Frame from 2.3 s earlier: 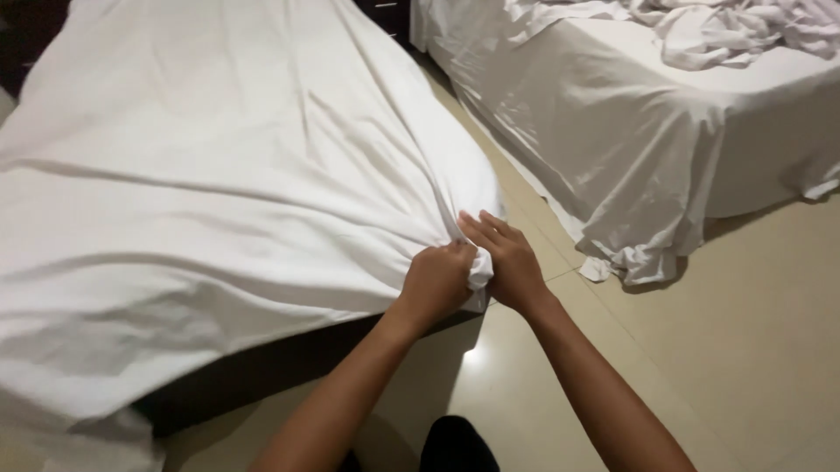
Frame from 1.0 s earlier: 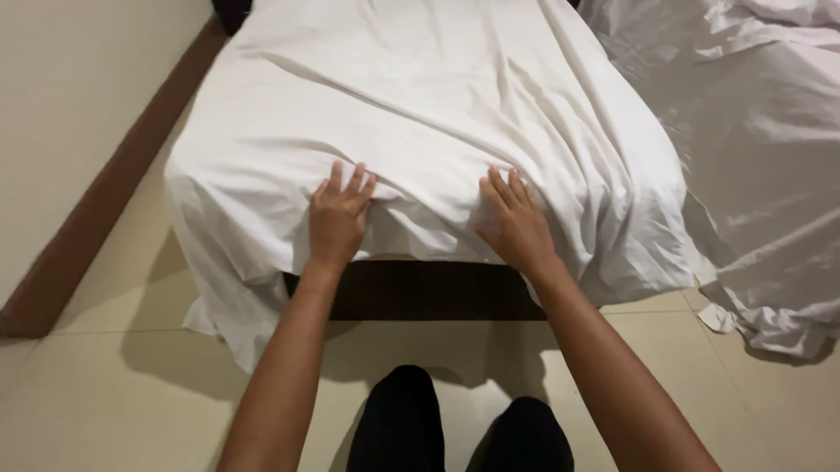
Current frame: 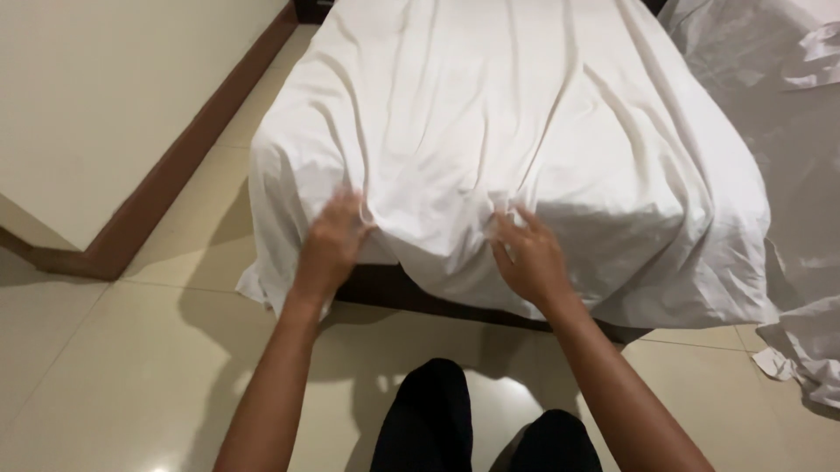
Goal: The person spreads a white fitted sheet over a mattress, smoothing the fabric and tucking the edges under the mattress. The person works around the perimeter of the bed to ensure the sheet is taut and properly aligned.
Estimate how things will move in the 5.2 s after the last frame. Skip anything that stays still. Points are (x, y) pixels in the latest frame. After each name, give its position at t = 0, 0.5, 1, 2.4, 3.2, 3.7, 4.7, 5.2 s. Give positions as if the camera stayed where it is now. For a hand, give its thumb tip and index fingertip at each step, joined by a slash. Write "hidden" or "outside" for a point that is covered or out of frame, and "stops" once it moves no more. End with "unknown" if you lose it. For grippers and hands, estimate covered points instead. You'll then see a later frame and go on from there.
white bed sheet: (499, 138) (517, 154) (495, 153) (481, 162) (469, 151) (509, 149) (534, 134) (473, 145)
left hand: (368, 225)/(363, 198) (337, 206)/(319, 152) (242, 208)/(258, 190) (416, 207)/(425, 193) (581, 260)/(589, 226) (639, 233)/(670, 217) (598, 257)/(621, 224) (526, 218)/(549, 204)
right hand: (495, 243)/(493, 220) (418, 226)/(425, 174) (414, 206)/(406, 191) (576, 235)/(571, 219) (677, 289)/(707, 229) (768, 274)/(769, 257) (646, 300)/(687, 258) (576, 243)/(593, 203)

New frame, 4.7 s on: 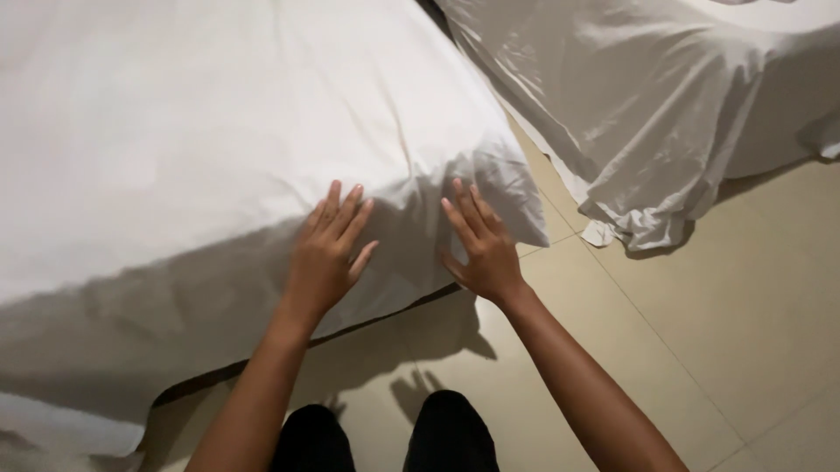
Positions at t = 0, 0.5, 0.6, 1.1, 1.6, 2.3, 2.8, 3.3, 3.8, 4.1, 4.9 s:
white bed sheet: (223, 164) (161, 211) (159, 211) (152, 205) (175, 191) (160, 202) (164, 225) (139, 244) (138, 243) (140, 244) (142, 250)
left hand: (372, 243)/(369, 204) (279, 249)/(289, 224) (272, 252)/(286, 229) (281, 272)/(284, 254) (95, 334)/(64, 298) (66, 350)/(63, 329) outside outside outside outside outside
right hand: (442, 252)/(444, 201) (346, 242)/(328, 201) (342, 225)/(326, 204) (352, 232)/(340, 218) (231, 300)/(197, 249) (185, 293)/(160, 276) (54, 406)/outside outside outside outside outside

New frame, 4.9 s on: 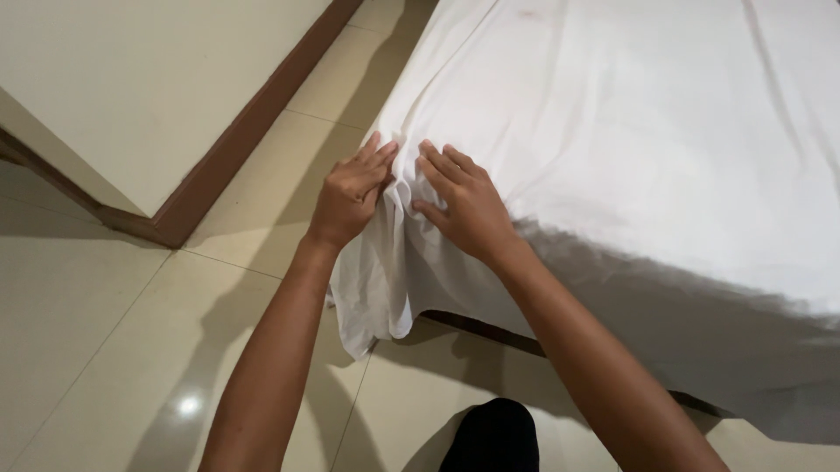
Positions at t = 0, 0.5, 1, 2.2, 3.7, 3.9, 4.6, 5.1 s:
white bed sheet: (617, 177) (615, 175) (625, 178) (680, 163) (724, 140) (732, 138) (778, 131) (784, 139)
left hand: (383, 175)/(397, 156) (322, 150)/(331, 143) (410, 201)/(407, 166) (553, 226)/(568, 208) (830, 300)/outside outside outside outside
right hand: (415, 207)/(419, 161) (419, 203)/(418, 154) (468, 234)/(470, 173) (667, 260)/(659, 235) outside outside outside outside

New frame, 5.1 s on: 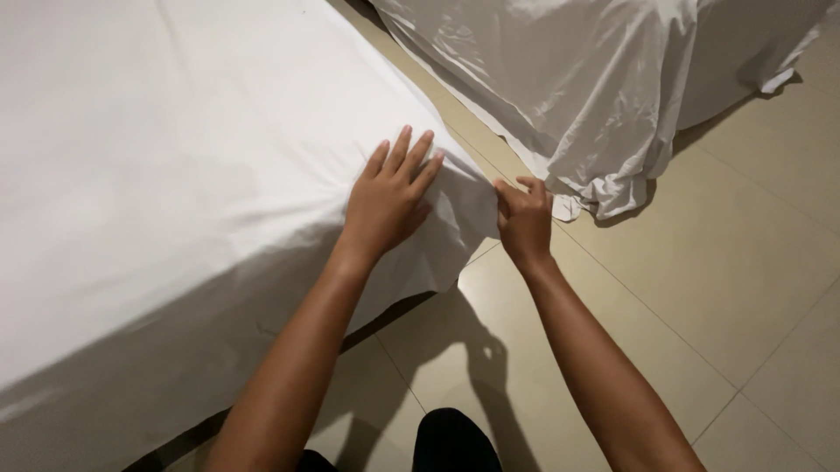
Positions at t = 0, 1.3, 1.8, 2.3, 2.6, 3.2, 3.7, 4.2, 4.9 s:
white bed sheet: (171, 177) (126, 285) (84, 292) (71, 281) (66, 275) (60, 288) (60, 291) (82, 277) (84, 294)
left hand: (422, 210)/(439, 155) (228, 315)/(223, 294) (132, 306)/(95, 277) (152, 320)/(114, 285) (150, 324)/(134, 288) (144, 329)/(124, 294) (169, 333)/(130, 312) (161, 408)/(131, 385) (109, 369)/(66, 346)
right hand: (498, 196)/(496, 181) (416, 202)/(406, 193) (274, 263)/(264, 215) (180, 295)/(168, 248) (189, 296)/(173, 254) (285, 238)/(297, 202) (193, 322)/(172, 281) (229, 333)/(186, 286) (236, 353)/(189, 283)

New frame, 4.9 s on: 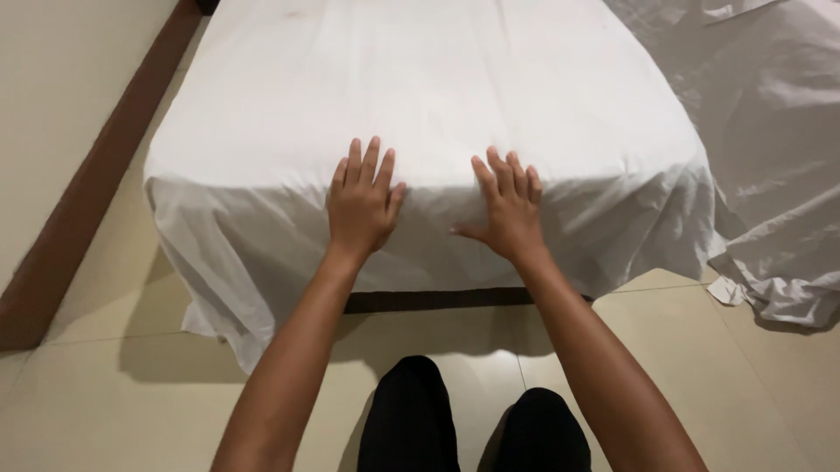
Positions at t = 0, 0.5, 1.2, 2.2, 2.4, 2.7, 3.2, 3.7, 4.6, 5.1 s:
white bed sheet: (420, 125) (403, 120) (418, 81) (424, 90) (431, 94) (446, 76) (428, 85) (433, 86) (425, 62) (412, 65)
left hand: (402, 182)/(390, 150) (461, 160)/(455, 126) (471, 194)/(469, 146) (531, 134)/(518, 101) (536, 144)/(525, 108) (539, 146)/(522, 119) (548, 129)/(531, 102) (543, 141)/(529, 113) (383, 150)/(373, 118) (365, 166)/(341, 123)
right hand: (454, 231)/(477, 157) (454, 231)/(474, 162) (521, 142)/(533, 115) (552, 121)/(565, 104) (546, 122)/(560, 92) (544, 148)/(556, 123) (551, 137)/(554, 117) (548, 146)/(557, 125) (450, 166)/(462, 131) (436, 166)/(445, 131)

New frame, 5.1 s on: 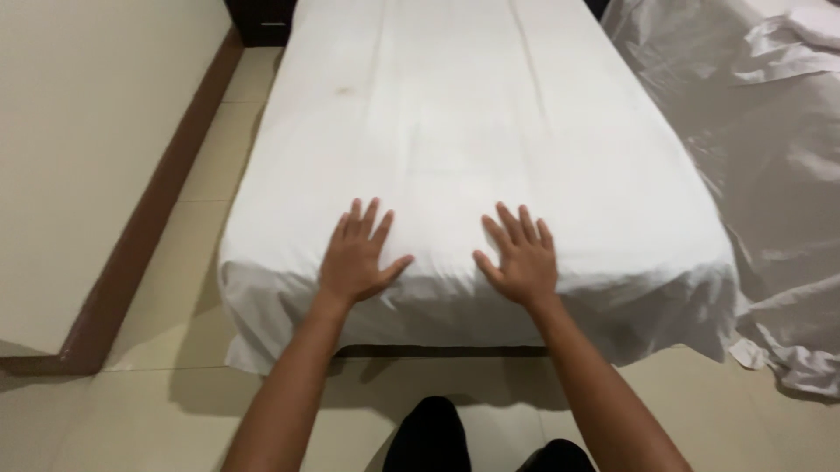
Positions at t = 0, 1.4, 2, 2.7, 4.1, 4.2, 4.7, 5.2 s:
white bed sheet: (459, 157) (437, 193) (457, 187) (445, 161) (519, 159) stops
left hand: (410, 256)/(388, 211) (386, 291)/(359, 225) (387, 306)/(379, 229) (386, 260)/(370, 201) (241, 92)/(240, 59) (253, 71)/(251, 39) outside outside
right hand: (477, 254)/(487, 218) (446, 264)/(457, 227) (437, 300)/(465, 232) (437, 254)/(458, 207) (424, 116)/(443, 66) (431, 90)/(451, 42) (449, 6)/outside outside

